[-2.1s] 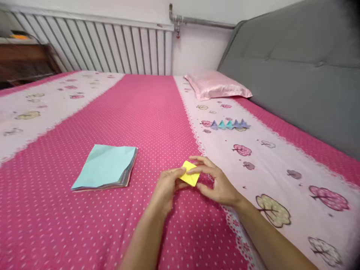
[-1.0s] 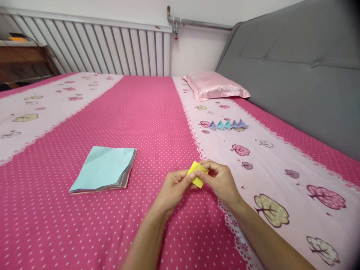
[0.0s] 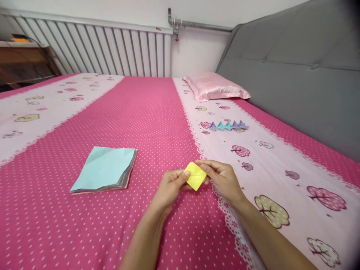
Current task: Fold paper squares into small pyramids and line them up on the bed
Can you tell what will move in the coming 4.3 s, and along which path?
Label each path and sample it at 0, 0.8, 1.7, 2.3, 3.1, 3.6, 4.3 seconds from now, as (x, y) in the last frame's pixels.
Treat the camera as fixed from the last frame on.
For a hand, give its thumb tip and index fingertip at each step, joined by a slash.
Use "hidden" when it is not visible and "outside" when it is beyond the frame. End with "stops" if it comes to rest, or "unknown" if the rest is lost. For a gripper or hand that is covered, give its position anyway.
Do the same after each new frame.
yellow folded paper: (195, 175) (186, 170) (190, 170) (191, 168) (190, 168) (190, 172) (190, 174)
left hand: (195, 171)/(201, 177) (195, 173)/(190, 167) (195, 174)/(195, 177) (197, 175)/(195, 170) (195, 172)/(189, 165) (194, 172)/(194, 168) (195, 173)/(197, 171)
right hand: (201, 165)/(196, 161) (194, 173)/(195, 174) (199, 169)/(200, 173) (199, 172)/(192, 165) (198, 172)/(195, 168) (200, 171)/(197, 170) (201, 171)/(197, 171)

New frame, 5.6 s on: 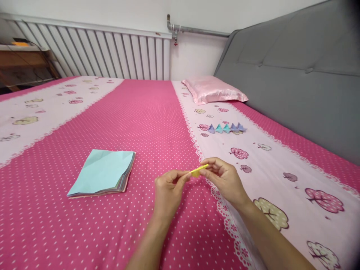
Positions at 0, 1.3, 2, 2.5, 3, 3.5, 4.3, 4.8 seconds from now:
yellow folded paper: (197, 170) (196, 173) (194, 177) (193, 176) (190, 173) (194, 176) (199, 179) (191, 173)
left hand: (189, 175)/(191, 176) (200, 177)/(196, 177) (198, 178)/(194, 173) (193, 176)/(194, 169) (199, 179)/(192, 166) (201, 180)/(197, 178) (204, 183)/(199, 190) (196, 178)/(195, 183)
right hand: (201, 171)/(200, 165) (198, 172)/(192, 169) (197, 176)/(187, 164) (201, 177)/(191, 173) (198, 177)/(191, 174) (195, 176)/(192, 176) (200, 171)/(205, 182) (199, 170)/(194, 168)

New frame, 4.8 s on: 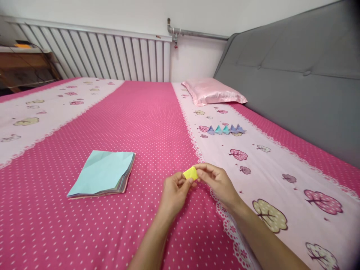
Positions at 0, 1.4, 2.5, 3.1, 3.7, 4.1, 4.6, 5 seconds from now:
yellow folded paper: (191, 174) (186, 182) (188, 186) stops
left hand: (196, 179)/(194, 184) (188, 181)/(191, 183) (181, 185)/(184, 183) (184, 186)/(186, 185) stops
right hand: (198, 170)/(194, 169) (193, 181)/(190, 182) (198, 185)/(194, 185) (195, 186)/(193, 188) (195, 186)/(196, 186) (197, 186)/(194, 187) (201, 193)/(193, 194) (201, 195)/(190, 192)

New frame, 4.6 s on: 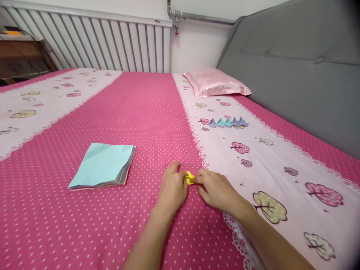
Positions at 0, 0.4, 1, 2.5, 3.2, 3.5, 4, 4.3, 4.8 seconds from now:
yellow folded paper: (190, 178) (189, 176) (188, 176) (190, 167) (192, 168) (193, 169) (190, 170) (183, 169) (180, 170)
left hand: (184, 178)/(189, 178) (182, 177)/(187, 178) (183, 177)/(188, 178) (190, 172)/(191, 160) (192, 167)/(194, 161) (194, 170)/(196, 163) (192, 167)/(191, 162) (183, 164)/(184, 162) (178, 162)/(185, 164)
right hand: (201, 185)/(192, 186) (201, 187)/(190, 184) (199, 184)/(190, 185) (196, 169)/(194, 170) (193, 171)/(192, 172) (194, 170)/(193, 176) (192, 170)/(191, 170) (189, 176)/(190, 165) (187, 181)/(185, 174)

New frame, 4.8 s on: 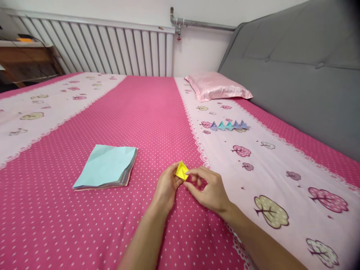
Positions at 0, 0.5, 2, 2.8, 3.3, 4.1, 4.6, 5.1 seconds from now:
yellow folded paper: (182, 172) (190, 162) (255, 119) (249, 121) (249, 125) stops
left hand: (179, 164)/(187, 166) (175, 160)/(183, 160) (184, 168)/(184, 170) (182, 170)/(183, 171) (186, 168)/(188, 171) (193, 192)/(198, 190) unknown
right hand: (188, 183)/(186, 177) (196, 169)/(193, 169) (261, 122)/(259, 122) (257, 122)/(254, 121) (268, 120)/(268, 115) (125, 174)/(119, 170) (115, 189)/(112, 181) (114, 185)/(111, 180)

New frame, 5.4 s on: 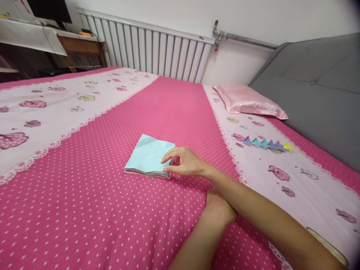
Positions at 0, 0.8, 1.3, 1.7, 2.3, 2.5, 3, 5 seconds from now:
light blue paper square: (150, 155) (152, 150) (230, 163) (228, 173) (227, 169) (226, 170) (224, 173) hidden
left hand: (237, 199)/(238, 191) (235, 199)/(238, 197) (211, 181)/(207, 183) (213, 162)/(208, 160) (226, 179)/(224, 163) (226, 176)/(222, 163) (216, 169)/(209, 156) unknown
right hand: (165, 169)/(162, 166) (174, 144)/(172, 145) (266, 173)/(259, 173) (251, 178)/(248, 178) (223, 176)/(220, 160) (223, 173)/(220, 160) (227, 169)/(230, 159) unknown

